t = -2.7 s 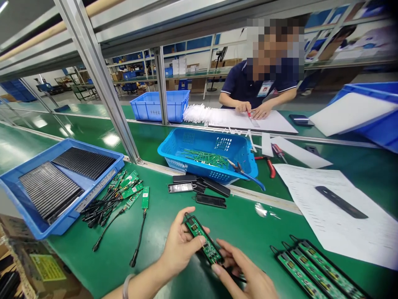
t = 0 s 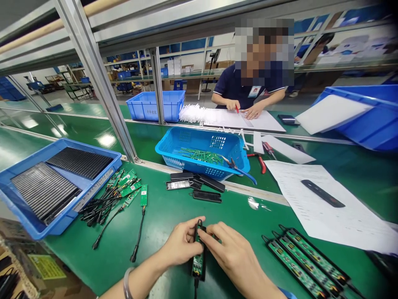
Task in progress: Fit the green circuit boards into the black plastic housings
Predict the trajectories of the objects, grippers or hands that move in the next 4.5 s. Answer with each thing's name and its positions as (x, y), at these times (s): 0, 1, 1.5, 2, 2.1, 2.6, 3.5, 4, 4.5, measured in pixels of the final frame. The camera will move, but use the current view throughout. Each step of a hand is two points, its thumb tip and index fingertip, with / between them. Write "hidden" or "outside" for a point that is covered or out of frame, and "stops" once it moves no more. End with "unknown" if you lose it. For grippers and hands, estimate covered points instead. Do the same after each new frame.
green circuit board in black housing: (199, 252) (200, 240) (207, 234) (282, 272) stops
green circuit board with cable: (144, 195) (144, 195) (144, 195) (187, 209) (210, 221) (208, 227) (197, 228) (197, 231) (193, 226)
black plastic housing: (178, 184) (178, 184) (178, 184) (178, 184) (178, 184) (190, 208) (196, 229) (196, 233) (193, 227)
left hand: (203, 252)/(209, 219) (207, 241)/(200, 218) (199, 230)/(197, 216) (175, 212)/(177, 203) (185, 206)/(187, 198) (195, 219)/(193, 204) (201, 227)/(188, 201) (203, 228)/(186, 203) (196, 221)/(183, 203)
right hand: (206, 238)/(199, 235) (240, 205)/(240, 214) (212, 240)/(206, 222) (218, 233)/(207, 220) (215, 229)/(206, 220) (218, 243)/(216, 221) (209, 247)/(208, 229) (201, 246)/(203, 253) (206, 246)/(206, 255)

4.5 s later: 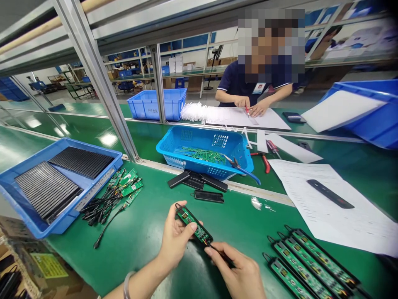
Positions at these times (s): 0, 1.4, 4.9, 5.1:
green circuit board with cable: (195, 227) (197, 252) (273, 277) (273, 277)
black plastic housing: (194, 228) (199, 254) (272, 278) (272, 278)
green circuit board with cable: (132, 197) (132, 197) (201, 229) (200, 229)
black plastic housing: (178, 179) (178, 179) (199, 229) (199, 230)
left hand: (198, 222)/(184, 203) (204, 251)/(206, 218) (200, 230)/(184, 195) (199, 228)/(184, 195)
right hand: (207, 247)/(208, 256) (204, 240)/(197, 234) (216, 252)/(213, 237) (215, 252)/(212, 237)

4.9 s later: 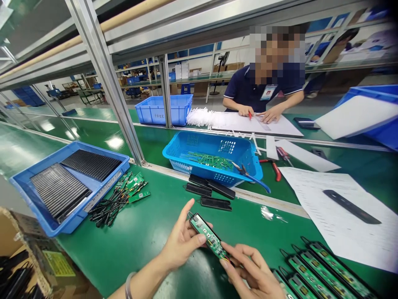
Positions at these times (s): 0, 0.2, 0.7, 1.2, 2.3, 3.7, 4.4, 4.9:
green circuit board with cable: (208, 236) (207, 237) (206, 238) (203, 238) (203, 239) (207, 249) (245, 279) outside
black plastic housing: (206, 237) (206, 238) (204, 239) (202, 239) (202, 240) (209, 250) (245, 280) outside
left hand: (207, 237)/(191, 200) (206, 235)/(191, 201) (212, 238)/(191, 205) (210, 236)/(194, 210) (209, 239)/(197, 207) (213, 243)/(205, 222) (215, 252)/(210, 230) (219, 254)/(213, 235)
right hand: (224, 262)/(221, 245) (223, 262)/(219, 245) (216, 259)/(217, 243) (210, 260)/(207, 259) (205, 261)/(209, 266) (267, 214)/(268, 223) unknown

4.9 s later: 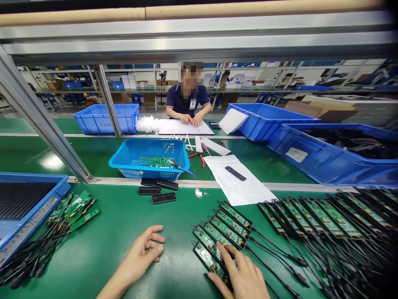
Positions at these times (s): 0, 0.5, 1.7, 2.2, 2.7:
green circuit board with cable: (208, 244) (208, 244) (212, 246) (214, 248) (216, 251)
black plastic housing: (208, 245) (208, 245) (211, 247) (214, 249) (216, 252)
green circuit board with cable: (208, 261) (209, 262) (209, 262) (211, 265) (213, 269)
black plastic housing: (208, 262) (208, 263) (208, 263) (211, 267) (213, 270)
right hand: (213, 267)/(217, 244) (222, 248)/(218, 242) (223, 263)/(220, 261) unknown

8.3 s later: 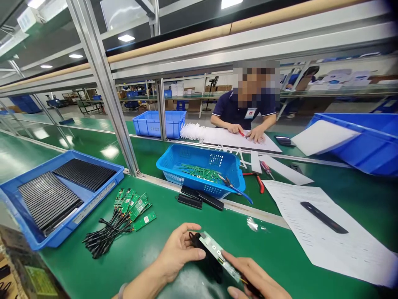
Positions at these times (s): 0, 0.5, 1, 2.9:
black plastic housing: (205, 252) (204, 252) (202, 253) (199, 267)
green circuit board with cable: hidden (208, 253) (203, 252) (197, 265)
left hand: (207, 257)/(200, 229) (200, 245)/(198, 226) (209, 251)/(196, 227) (202, 266)/(203, 235)

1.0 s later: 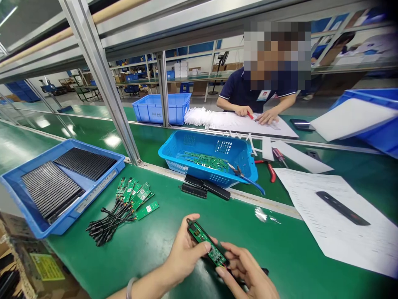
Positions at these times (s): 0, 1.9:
black plastic housing: (206, 245) (203, 257)
green circuit board with cable: (208, 244) (200, 255)
left hand: (214, 244)/(199, 218) (205, 258)/(207, 225)

